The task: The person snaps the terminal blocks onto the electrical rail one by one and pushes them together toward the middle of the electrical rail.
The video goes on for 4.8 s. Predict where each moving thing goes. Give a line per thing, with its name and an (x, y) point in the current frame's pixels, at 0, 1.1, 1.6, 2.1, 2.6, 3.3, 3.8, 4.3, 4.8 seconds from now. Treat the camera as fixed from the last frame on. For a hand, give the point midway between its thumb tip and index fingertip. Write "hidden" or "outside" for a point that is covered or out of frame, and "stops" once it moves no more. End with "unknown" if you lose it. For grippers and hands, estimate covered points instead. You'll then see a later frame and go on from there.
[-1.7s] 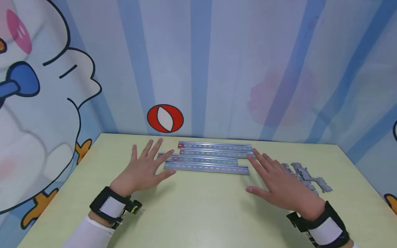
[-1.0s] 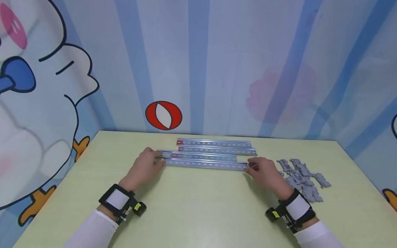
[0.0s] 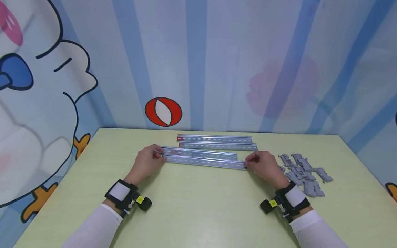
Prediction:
silver slotted metal rail: (205, 162) (205, 163) (206, 163) (208, 170) (217, 189) (225, 208) stops
left hand: (167, 153) (166, 156) (168, 155) (169, 165) (174, 182) (181, 201) (182, 201) (189, 195) (197, 216)
right hand: (242, 160) (241, 158) (243, 158) (245, 164) (257, 185) (267, 202) (267, 203) (268, 175) (269, 171)

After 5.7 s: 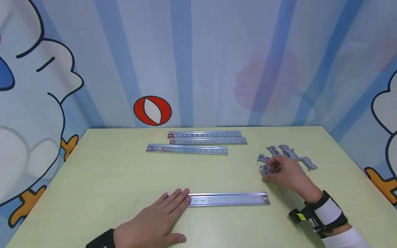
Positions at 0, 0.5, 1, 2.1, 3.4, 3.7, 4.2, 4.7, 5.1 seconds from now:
gray plastic terminal block: (266, 171) (266, 174) (267, 190) (267, 195) (263, 195) (255, 195) (240, 195) (230, 195) (219, 196)
right hand: (259, 168) (262, 177) (259, 183) (261, 189) (254, 186) (248, 186) (235, 187) (225, 188) (215, 188)

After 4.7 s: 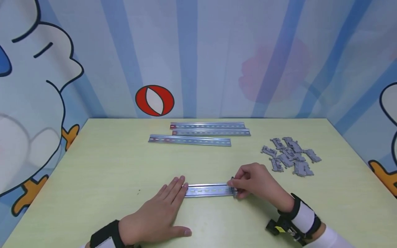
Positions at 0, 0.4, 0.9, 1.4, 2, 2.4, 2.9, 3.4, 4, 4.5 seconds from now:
gray plastic terminal block: (234, 187) (222, 188) (212, 188) stops
right hand: (228, 181) (218, 180) (208, 180) (207, 180) (223, 165) (256, 143) (273, 147) (271, 163) (271, 160) (275, 164)

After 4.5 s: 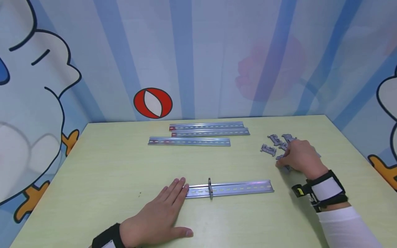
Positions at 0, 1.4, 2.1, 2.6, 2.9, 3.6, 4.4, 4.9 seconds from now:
gray plastic terminal block: (283, 163) (274, 176) (273, 183) (272, 184) (271, 184) (270, 182) (264, 182) (258, 183)
right hand: (275, 163) (267, 171) (266, 176) (267, 176) (267, 177) (261, 177) (257, 174) (251, 172)

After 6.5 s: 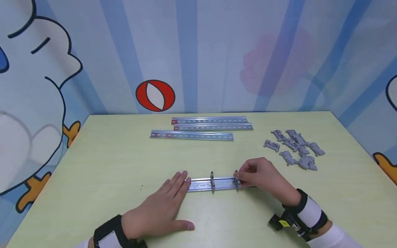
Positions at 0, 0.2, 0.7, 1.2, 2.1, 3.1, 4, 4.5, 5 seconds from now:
gray plastic terminal block: (237, 180) (232, 181) (225, 181) (221, 182) (215, 182) stops
right hand: (233, 173) (229, 173) (223, 173) (220, 174) (213, 175) (223, 163) (269, 132) (282, 153) (280, 157)

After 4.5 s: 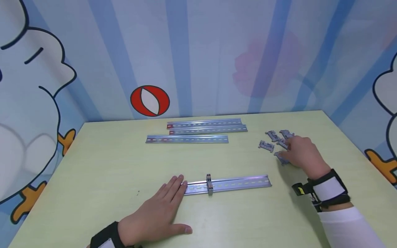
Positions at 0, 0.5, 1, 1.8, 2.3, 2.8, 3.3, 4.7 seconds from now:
gray plastic terminal block: (282, 158) (280, 157) (276, 156) (276, 160) (272, 168) (269, 176) (269, 177) (268, 179)
right hand: (276, 153) (275, 157) (269, 151) (268, 156) (264, 164) (262, 169) (261, 171) (262, 174)

